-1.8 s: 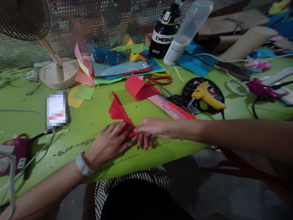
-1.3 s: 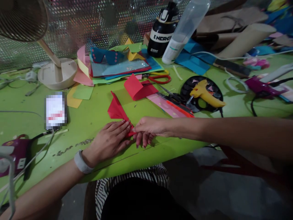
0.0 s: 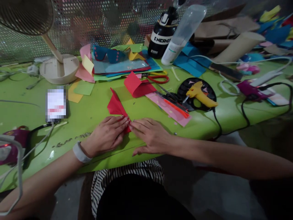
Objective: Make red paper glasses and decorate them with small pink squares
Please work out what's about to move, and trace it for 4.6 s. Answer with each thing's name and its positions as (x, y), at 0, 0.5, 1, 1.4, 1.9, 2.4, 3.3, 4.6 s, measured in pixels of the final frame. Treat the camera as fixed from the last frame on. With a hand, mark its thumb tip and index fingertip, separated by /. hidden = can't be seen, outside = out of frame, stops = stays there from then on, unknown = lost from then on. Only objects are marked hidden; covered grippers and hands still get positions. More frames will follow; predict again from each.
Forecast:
red paper glasses: (123, 114) (123, 114) (117, 120) (114, 114) (115, 114) (114, 117) (113, 116) (113, 114)
left hand: (123, 135)/(130, 123) (121, 135)/(130, 122) (121, 143)/(121, 138) (102, 129)/(111, 130) (108, 120)/(113, 113) (115, 124)/(115, 118) (114, 125)/(115, 118) (112, 124)/(115, 119)
right hand: (132, 156)/(128, 129) (136, 158)/(127, 134) (138, 122)/(126, 116) (128, 114)/(125, 110) (128, 134)/(118, 127) (126, 139)/(120, 141) (119, 133)/(115, 132) (118, 123)/(121, 127)

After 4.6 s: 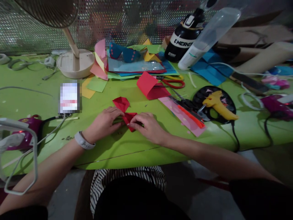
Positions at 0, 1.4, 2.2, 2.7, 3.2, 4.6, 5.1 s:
left hand: (123, 123)/(126, 118) (122, 119)/(123, 117) (122, 119)/(126, 117) (124, 127)/(125, 125) (123, 127)/(125, 125) (122, 129)/(126, 128) (129, 124)/(128, 123)
right hand: (129, 123)/(131, 127) (129, 123)/(131, 118) (130, 123)/(130, 119) (131, 122)/(129, 118) (131, 122)/(129, 118) (132, 121)/(129, 118) (136, 121)/(131, 117)

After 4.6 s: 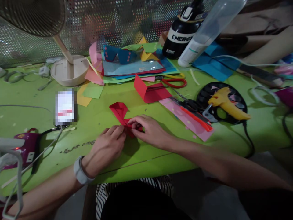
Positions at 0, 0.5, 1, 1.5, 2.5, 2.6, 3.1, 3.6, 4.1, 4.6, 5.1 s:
red paper glasses: (123, 120) (123, 120) (125, 118) (125, 119) (124, 124) (123, 124) (123, 125) (124, 129) (127, 136) stops
left hand: (122, 139)/(125, 137) (128, 134)/(127, 132) (127, 132)/(126, 128) (132, 134)/(126, 127) (131, 142)/(130, 133) (134, 143)/(130, 134) (118, 137)/(125, 130) (128, 135)/(135, 129) (128, 137)/(135, 132) (127, 137)/(137, 129) (126, 137)/(137, 129)
right hand: (132, 129)/(128, 126) (136, 129)/(131, 125) (135, 129)/(131, 125) (135, 130)/(131, 127) (141, 127)/(133, 124) (140, 127)/(132, 124) (138, 138)/(133, 127) (141, 129)/(132, 125) (141, 119)/(138, 105) (138, 120)/(139, 103) (140, 118)/(139, 102)

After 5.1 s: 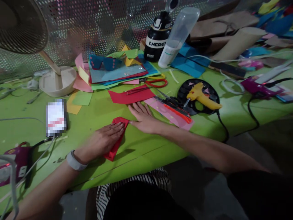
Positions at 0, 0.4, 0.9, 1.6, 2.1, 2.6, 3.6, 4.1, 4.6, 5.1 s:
red paper glasses: (118, 138) (118, 139) (116, 140) (117, 139) (116, 140) (117, 139) (116, 141) (116, 141) (113, 141) (114, 130)
left hand: (117, 139)/(126, 131) (117, 139)/(126, 131) (118, 141)/(127, 131) (118, 142)/(127, 133) (120, 143)/(125, 129) (117, 143)/(128, 133) (119, 145)/(130, 135) (118, 145)/(129, 137) (112, 129)/(113, 120) (106, 124)/(106, 118)
right hand: (130, 120)/(128, 105) (129, 121)/(124, 110) (122, 138)/(120, 117) (130, 140)/(125, 120) (131, 142)/(124, 126) (132, 142)/(124, 125) (130, 138)/(124, 123) (129, 135)/(123, 121) (121, 154)/(119, 135) (130, 133)/(128, 132)

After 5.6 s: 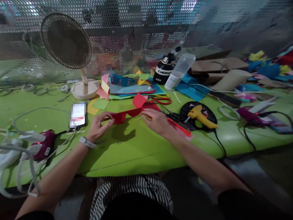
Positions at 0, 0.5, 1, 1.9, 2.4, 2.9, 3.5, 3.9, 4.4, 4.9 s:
red paper glasses: (127, 114) (126, 116) (127, 111) (126, 111) (124, 110) (120, 110) (114, 113) (112, 110) (120, 119) (119, 119)
yellow hot glue gun: (199, 116) (199, 116) (199, 116) (199, 116) (199, 116) (199, 116) (199, 116) (199, 116) (197, 113) (209, 101)
left hand: (114, 120)/(113, 121) (112, 120)/(113, 120) (109, 117)/(105, 108) (103, 116)/(102, 118) (102, 115)/(99, 116) (105, 113)/(102, 113) (110, 116)/(115, 121) (107, 112)/(108, 114) (116, 120)/(118, 120) (112, 117)/(117, 113)
right hand: (143, 114)/(140, 113) (143, 116)/(144, 111) (145, 116)/(143, 101) (150, 113)/(146, 105) (148, 113)/(145, 110) (141, 116)/(141, 116) (127, 129)/(127, 130) (143, 130)/(140, 125) (200, 122)/(201, 117) (200, 103)/(200, 105)

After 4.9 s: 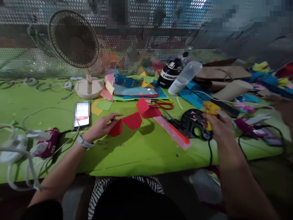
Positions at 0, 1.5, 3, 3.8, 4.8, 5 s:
yellow hot glue gun: (212, 111) (143, 112) (134, 129) stops
left hand: (117, 121)/(122, 116) (115, 122)/(115, 125) (113, 126)/(114, 127) stops
right hand: (202, 112)/(202, 113) (138, 118)/(143, 115) (128, 136)/(133, 134) stops

